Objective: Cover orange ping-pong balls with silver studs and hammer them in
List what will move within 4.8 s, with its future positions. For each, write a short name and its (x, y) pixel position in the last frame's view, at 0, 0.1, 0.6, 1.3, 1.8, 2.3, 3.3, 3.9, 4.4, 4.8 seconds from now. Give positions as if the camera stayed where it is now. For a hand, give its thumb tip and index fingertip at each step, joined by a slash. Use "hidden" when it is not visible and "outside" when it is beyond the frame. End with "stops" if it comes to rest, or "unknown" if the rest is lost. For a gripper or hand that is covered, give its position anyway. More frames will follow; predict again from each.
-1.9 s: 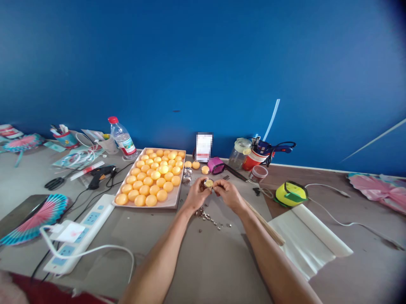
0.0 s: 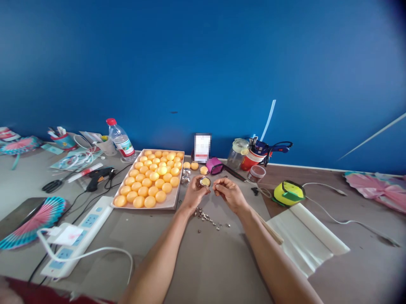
orange ping-pong ball with silver studs: (205, 182) (206, 183) (208, 183) (197, 178) (198, 178) (199, 179) (195, 178) (192, 176) (181, 174) (178, 173)
pile of small silver studs: (206, 217) (206, 217) (206, 217) (206, 217) (206, 217) (206, 217) (206, 217) (206, 217) (199, 211) (197, 213)
left hand: (209, 188)/(204, 178) (210, 188)/(206, 178) (211, 190)/(209, 177) (198, 180)/(199, 177) (200, 181)/(199, 172) (202, 180)/(200, 171) (200, 181)/(196, 172) (197, 178)/(192, 170) (186, 175)/(180, 168) (182, 175)/(175, 168)
right hand: (216, 186)/(216, 184) (214, 187)/(214, 185) (214, 188)/(214, 188) (229, 185)/(230, 182) (225, 188)/(227, 188) (224, 185)/(225, 179) (227, 176)/(226, 168) (227, 171)/(225, 171) (205, 198)/(199, 198) (185, 206)/(179, 197)

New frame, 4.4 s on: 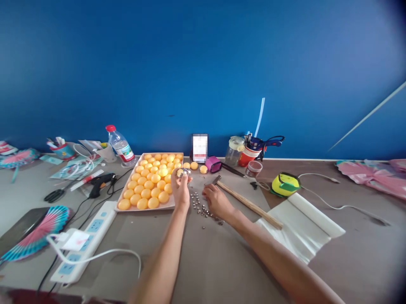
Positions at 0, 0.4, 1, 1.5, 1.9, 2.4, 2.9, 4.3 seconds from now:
orange ping-pong ball with silver studs: (181, 173) (179, 173) (180, 174) (181, 173) (180, 173) (181, 174) (184, 174) (189, 177)
pile of small silver studs: (202, 209) (200, 211) (197, 214) (210, 219) (211, 213) (212, 206) (214, 200) (214, 200)
left hand: (186, 174)/(180, 168) (183, 174)/(175, 168) (185, 174)/(179, 168) (185, 174)/(180, 168) (183, 174)/(178, 168) (184, 174)/(179, 168) (189, 175)/(184, 168) (194, 178)/(190, 172)
right hand: (206, 195)/(201, 196) (188, 205)/(181, 197) (193, 212)/(189, 197) (197, 204)/(196, 194) (199, 207)/(199, 202) (200, 205)/(202, 196) (223, 238)/(228, 208) (206, 188)/(205, 191)

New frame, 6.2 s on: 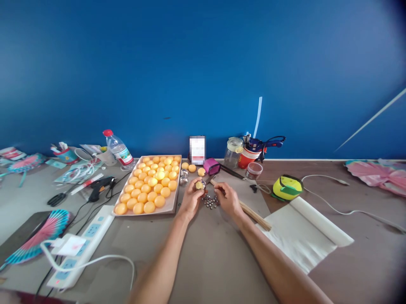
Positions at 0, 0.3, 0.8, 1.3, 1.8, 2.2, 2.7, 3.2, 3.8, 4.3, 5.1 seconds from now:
orange ping-pong ball with silver studs: (200, 185) (202, 185) (205, 185) (208, 186) (209, 186) (208, 186) (208, 187) (202, 183) (202, 184) (202, 184) (208, 187)
right hand: (216, 190)/(213, 189) (217, 187)/(214, 185) (214, 188)/(214, 189) (215, 190)/(213, 192) (214, 190)/(211, 191) (215, 191)/(211, 193) (214, 192)/(212, 192) (217, 193)/(214, 192) (214, 199)/(213, 200) (217, 192)/(214, 192) (214, 192)/(213, 191)

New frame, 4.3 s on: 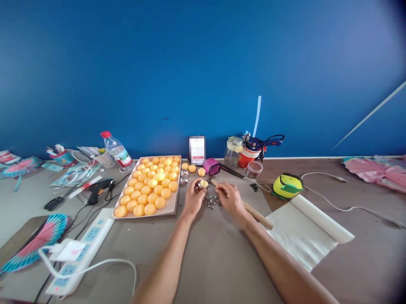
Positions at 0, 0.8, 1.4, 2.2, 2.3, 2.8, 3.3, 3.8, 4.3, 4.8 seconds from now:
orange ping-pong ball with silver studs: (203, 184) (209, 187) (211, 189) (204, 184) (204, 185) (206, 186) (208, 187) (210, 188) (210, 188) (205, 185)
left hand: (206, 189)/(203, 180) (212, 193)/(209, 182) (213, 196)/(211, 184) (207, 187)/(204, 180) (208, 188)/(205, 180) (209, 189)/(207, 180) (211, 191)/(209, 181) (214, 193)/(211, 182) (213, 192)/(210, 181) (206, 188)/(204, 179)
right hand: (218, 191)/(215, 192) (215, 191)/(214, 190) (215, 192)/(217, 193) (216, 201)/(212, 201) (215, 201)/(213, 203) (220, 188)/(221, 189) (216, 190)/(217, 189) (216, 192)/(215, 192) (215, 190)/(217, 191) (214, 200)/(211, 201)

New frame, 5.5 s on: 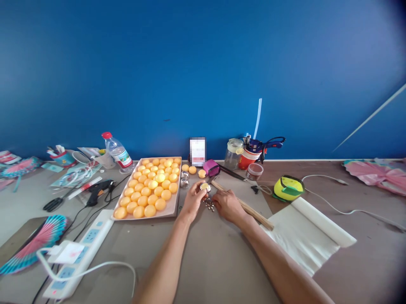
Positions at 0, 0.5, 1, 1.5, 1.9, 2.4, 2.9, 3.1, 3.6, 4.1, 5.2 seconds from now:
right hand: (216, 201)/(214, 203) (216, 196)/(214, 195) (216, 193)/(216, 191) (215, 193)/(215, 193) (215, 193)/(214, 193) (215, 193)/(217, 194) (218, 192)/(217, 193) (215, 199)/(211, 198) (217, 200)/(214, 201) (218, 197)/(215, 199) (215, 192)/(215, 192)

